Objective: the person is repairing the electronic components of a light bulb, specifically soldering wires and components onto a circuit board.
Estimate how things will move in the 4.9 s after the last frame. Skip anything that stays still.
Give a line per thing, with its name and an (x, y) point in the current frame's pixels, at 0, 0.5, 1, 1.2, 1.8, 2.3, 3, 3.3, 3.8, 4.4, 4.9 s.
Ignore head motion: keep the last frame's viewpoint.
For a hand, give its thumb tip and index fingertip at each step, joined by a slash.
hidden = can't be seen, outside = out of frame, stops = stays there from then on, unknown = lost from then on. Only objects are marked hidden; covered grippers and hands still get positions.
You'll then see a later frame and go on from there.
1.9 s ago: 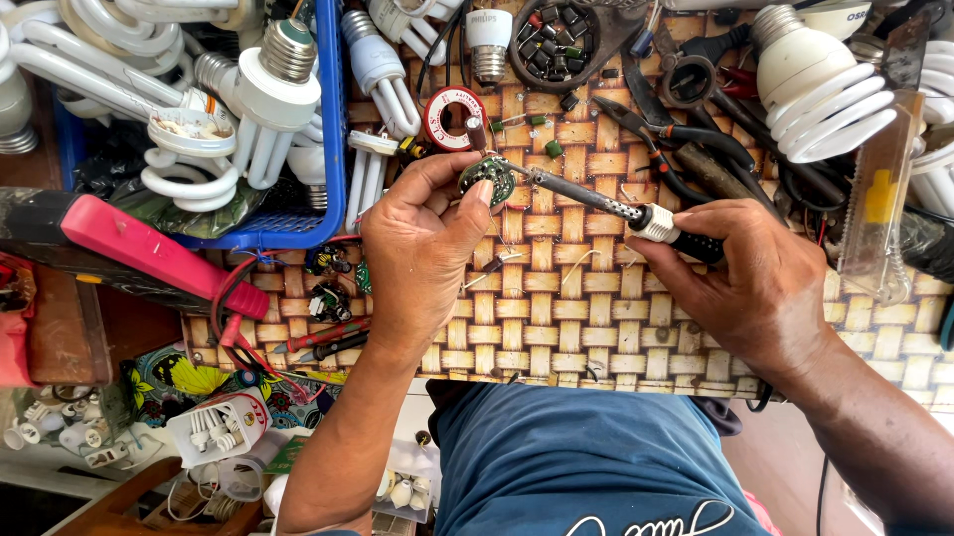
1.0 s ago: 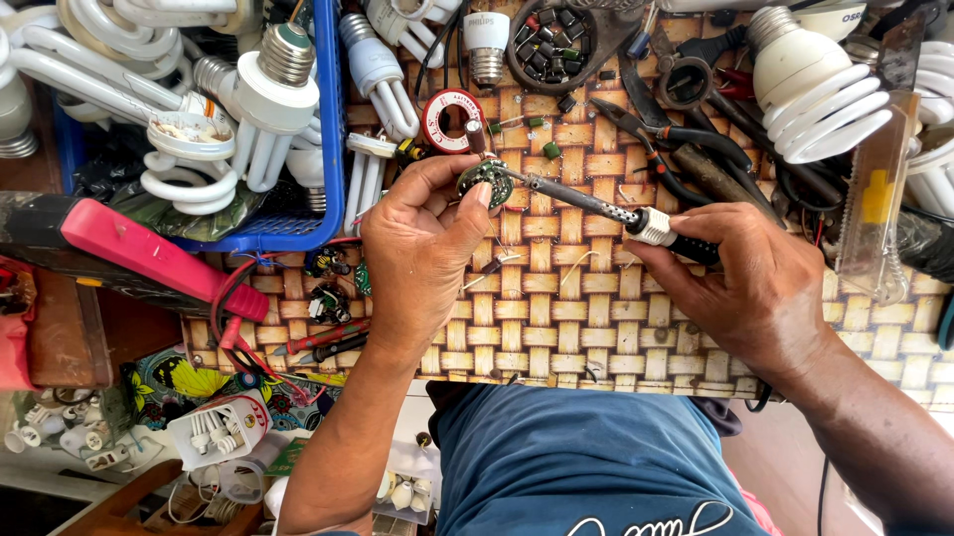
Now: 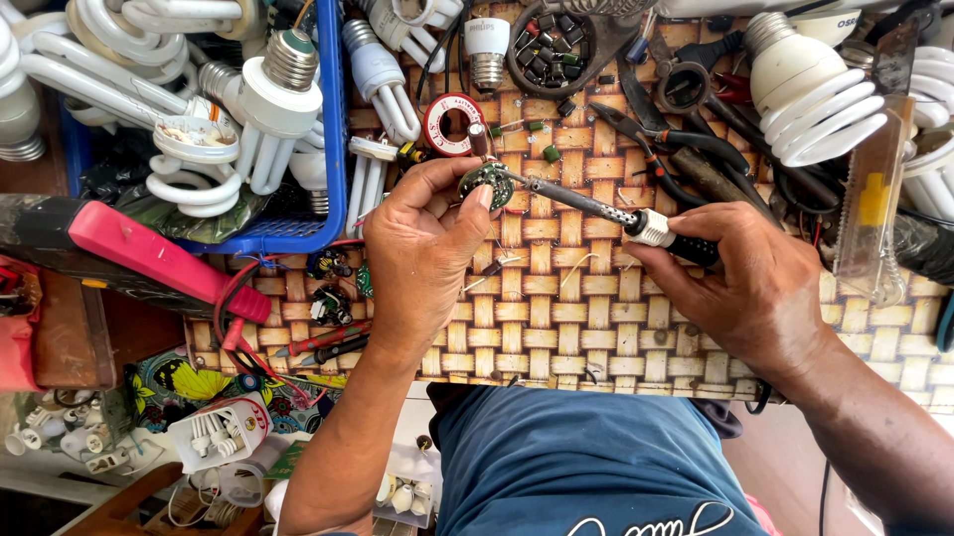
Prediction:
small round circuit board with components: (486, 186) (487, 186) (489, 187) (488, 186) (488, 185) (487, 185) (487, 185) (484, 187) (474, 187) (433, 193) (394, 190)
soldering iron with black handle and white collar: (647, 226) (648, 228) (653, 227) (653, 228) (653, 227) (656, 229) (690, 216) (675, 200) (654, 161) (635, 193) (643, 188)
left hand: (486, 194)/(477, 164) (489, 194)/(479, 166) (488, 197)/(479, 169) (486, 194)/(479, 168) (487, 191)/(478, 165) (486, 191)/(477, 165) (487, 194)/(479, 165) (483, 197)/(476, 169) (466, 199)/(462, 164) (424, 204)/(415, 163) (408, 212)/(358, 161)
right hand: (632, 252)/(684, 221) (631, 253)/(686, 223) (637, 244)/(694, 242) (634, 245)/(685, 237) (658, 247)/(689, 242) (665, 243)/(687, 244) (687, 233)/(728, 246) (666, 220)/(716, 202) (667, 202)/(638, 162) (627, 207)/(637, 172) (628, 214)/(634, 192)

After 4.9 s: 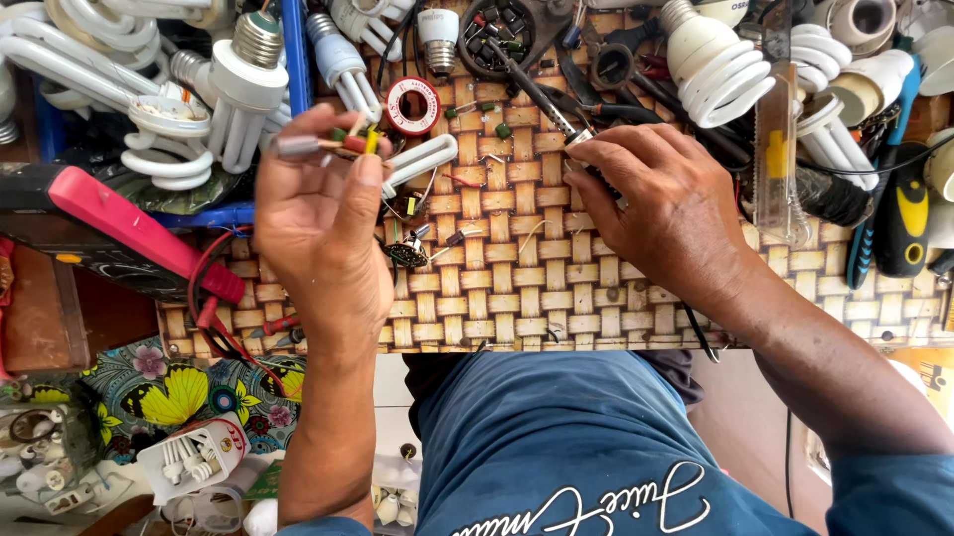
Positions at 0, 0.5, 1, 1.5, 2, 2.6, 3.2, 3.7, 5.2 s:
small round circuit board with components: (358, 143) (298, 157) (401, 188) (456, 183) (466, 187) (467, 198) stops
left hand: (371, 161)/(324, 117) (290, 198)/(217, 119) (359, 205)/(397, 142) (418, 186)/(457, 146) (429, 186)/(465, 151) (428, 201)/(462, 164) (434, 201)/(458, 155) (431, 203)/(453, 159) (440, 212)/(452, 167)
right hand: (571, 170)/(575, 150) (520, 204)/(522, 180) (475, 188)/(470, 175) (509, 177)/(499, 168) (508, 180)/(496, 170) (496, 231)/(497, 176) (496, 210)/(494, 162) (497, 205)/(493, 164) (502, 204)/(490, 170)

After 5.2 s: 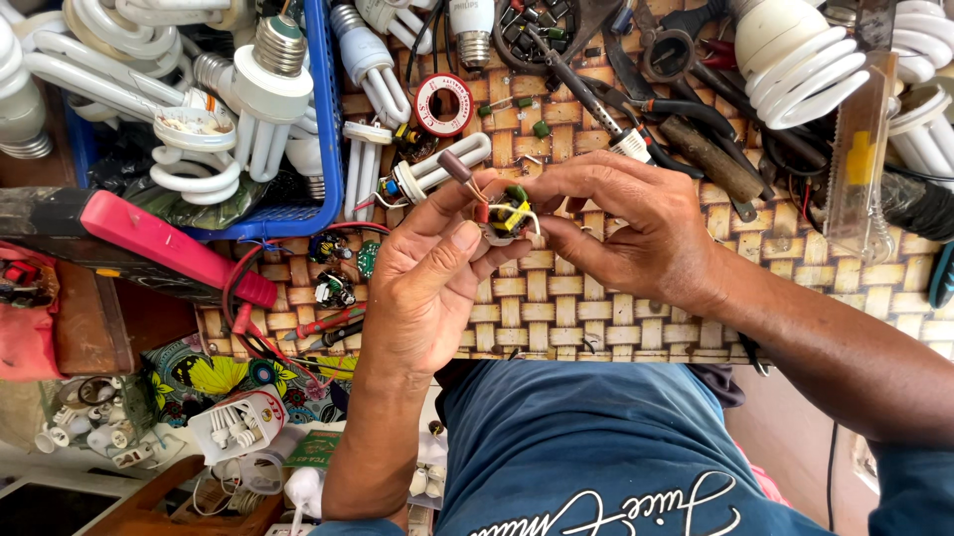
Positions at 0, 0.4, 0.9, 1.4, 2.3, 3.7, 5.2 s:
left hand: (471, 232)/(484, 180) (473, 230)/(490, 177) (498, 235)/(492, 183) (494, 234)/(481, 181) (504, 251)/(477, 202) (491, 238)/(484, 194) (500, 251)/(490, 188)
right hand: (539, 224)/(526, 188) (536, 220)/(534, 185) (536, 214)/(532, 186) (543, 201)/(532, 185) (532, 230)/(524, 194) (540, 217)/(530, 197) (546, 209)/(536, 193)

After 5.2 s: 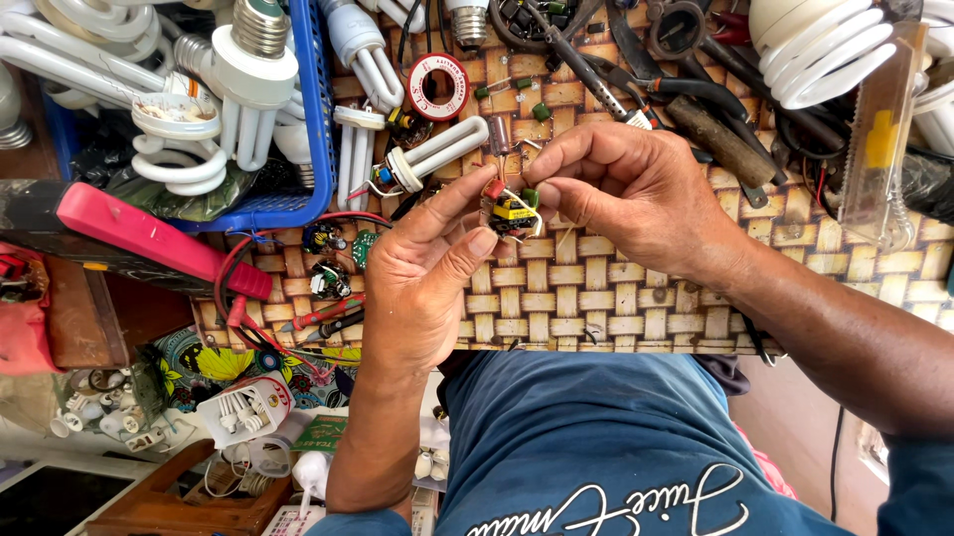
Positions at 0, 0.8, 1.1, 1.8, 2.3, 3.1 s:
small round circuit board with components: (511, 211) (506, 214) (509, 215) (511, 216) (503, 214) (438, 209)
left hand: (495, 240)/(485, 174) (474, 226)/(486, 176) (488, 238)/(488, 180) (484, 240)/(490, 173) (470, 233)/(484, 173) (411, 225)/(420, 170)
right hand: (544, 195)/(533, 179) (538, 204)/(535, 184) (542, 199)/(530, 179) (546, 202)/(525, 175) (539, 213)/(522, 184) (560, 162)/(552, 142)

